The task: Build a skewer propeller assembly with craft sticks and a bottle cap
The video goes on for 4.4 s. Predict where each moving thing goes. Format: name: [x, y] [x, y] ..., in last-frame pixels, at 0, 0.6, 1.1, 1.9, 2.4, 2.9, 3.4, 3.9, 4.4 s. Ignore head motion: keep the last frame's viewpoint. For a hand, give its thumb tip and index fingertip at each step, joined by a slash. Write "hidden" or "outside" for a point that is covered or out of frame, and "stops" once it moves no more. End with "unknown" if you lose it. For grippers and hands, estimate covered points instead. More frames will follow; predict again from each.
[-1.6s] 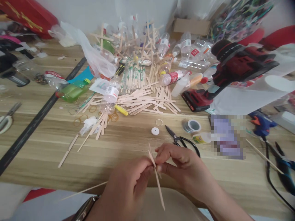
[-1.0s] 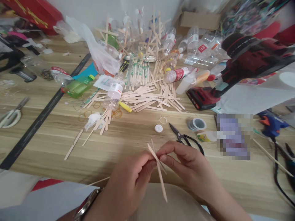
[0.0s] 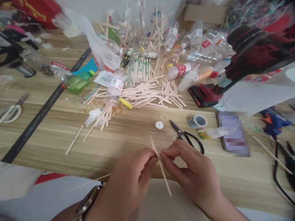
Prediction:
wooden skewer with crossed craft-stick propeller: [159, 157] [135, 131] [131, 127] [129, 124] [143, 132] [153, 164] [154, 167] [154, 162] [158, 151]
left hand: [154, 157]/[157, 168] [127, 140]/[132, 144] [130, 137]/[131, 143] [138, 136]/[131, 140] [138, 130]/[135, 141] [150, 161]/[150, 179] [153, 164]/[148, 184] [151, 161]/[146, 178] [149, 156]/[157, 164]
right hand: [164, 152]/[164, 162] [163, 151]/[162, 161] [162, 154]/[163, 164] [162, 154]/[161, 164] [169, 145]/[165, 146] [159, 158]/[150, 146] [160, 178]/[148, 157] [160, 168]/[144, 153] [161, 152]/[149, 148]

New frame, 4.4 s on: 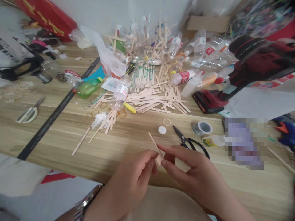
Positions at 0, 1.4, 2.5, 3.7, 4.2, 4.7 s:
wooden skewer with crossed craft-stick propeller: [159, 156] [155, 154] [157, 161] [155, 166] [154, 154] [165, 141]
left hand: [151, 160]/[159, 169] [151, 154]/[156, 165] [152, 160]/[158, 170] [149, 166]/[152, 178] [151, 154]/[156, 165] [145, 158]/[154, 164]
right hand: [163, 157]/[150, 152] [159, 150]/[157, 154] [162, 155]/[162, 164] [161, 162]/[161, 178] [166, 153]/[160, 148] [170, 145]/[164, 141]

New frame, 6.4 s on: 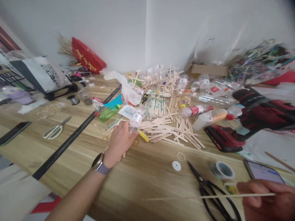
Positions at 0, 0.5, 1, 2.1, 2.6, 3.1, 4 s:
wooden skewer with crossed craft-stick propeller: hidden [274, 200] [270, 198] [233, 172] [237, 174] [179, 169] hidden
clear plastic bottle with white and red label: [136, 120] [142, 128] [152, 150] [141, 149] [138, 159] [140, 160] [160, 169]
small glue bottle with yellow label: [232, 189] [232, 189] [232, 189] [232, 189] [232, 189] [232, 189] [247, 187]
left hand: [135, 131]/[130, 123] [139, 138]/[135, 123] [143, 167]/[141, 145] [133, 162]/[129, 142] [127, 175]/[127, 153] [134, 180]/[127, 152] [158, 199]/[154, 169]

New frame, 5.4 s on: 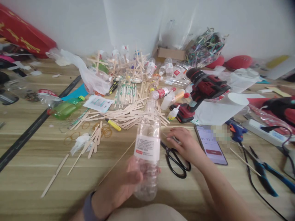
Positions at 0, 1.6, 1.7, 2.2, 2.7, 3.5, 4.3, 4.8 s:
clear plastic bottle with white and red label: [147, 149] [110, 146] [106, 148] [120, 154] [119, 150] [141, 161] [147, 167] [150, 166]
small spool of wire: [176, 139] [187, 127] stops
thin piece of wire: hidden [147, 159] [147, 159] [155, 159] [162, 159] [176, 137] [168, 146] [168, 144]
left hand: [144, 175]/[155, 156] [94, 164]/[124, 151] [93, 162]/[118, 148] [111, 175]/[131, 158] [116, 167]/[129, 154] [138, 175]/[146, 162] [145, 154]/[141, 147] [149, 151]/[147, 147]
right hand: [168, 138]/[167, 139] [170, 159]/[166, 164] [178, 158]/[173, 161] [136, 164]/[132, 170] [162, 159]/[160, 167] [179, 138]/[174, 142] [169, 150]/[164, 153] [173, 147]/[168, 152]

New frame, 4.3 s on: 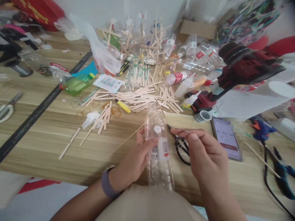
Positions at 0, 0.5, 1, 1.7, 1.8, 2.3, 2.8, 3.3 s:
thin piece of wire: [185, 131] [188, 129] [187, 130] [189, 135] [189, 137] [191, 141] [186, 143] [188, 142]
left hand: [158, 136]/[152, 130] [161, 134]/[158, 131] stops
right hand: [188, 135]/[181, 137] [197, 131]/[189, 135] [197, 133]/[189, 137] [196, 137]/[189, 143] [196, 138]/[189, 144] [199, 143]/[195, 150] [195, 142]/[189, 149] [197, 141]/[193, 151]

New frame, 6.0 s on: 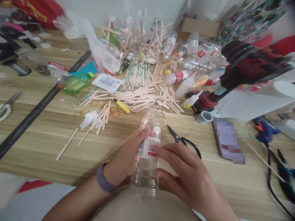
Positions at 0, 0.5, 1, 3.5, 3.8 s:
right hand: [158, 165]/[154, 148] [152, 163]/[148, 135] [154, 164]/[150, 136] [168, 160]/[163, 127] [168, 137]/[164, 127]

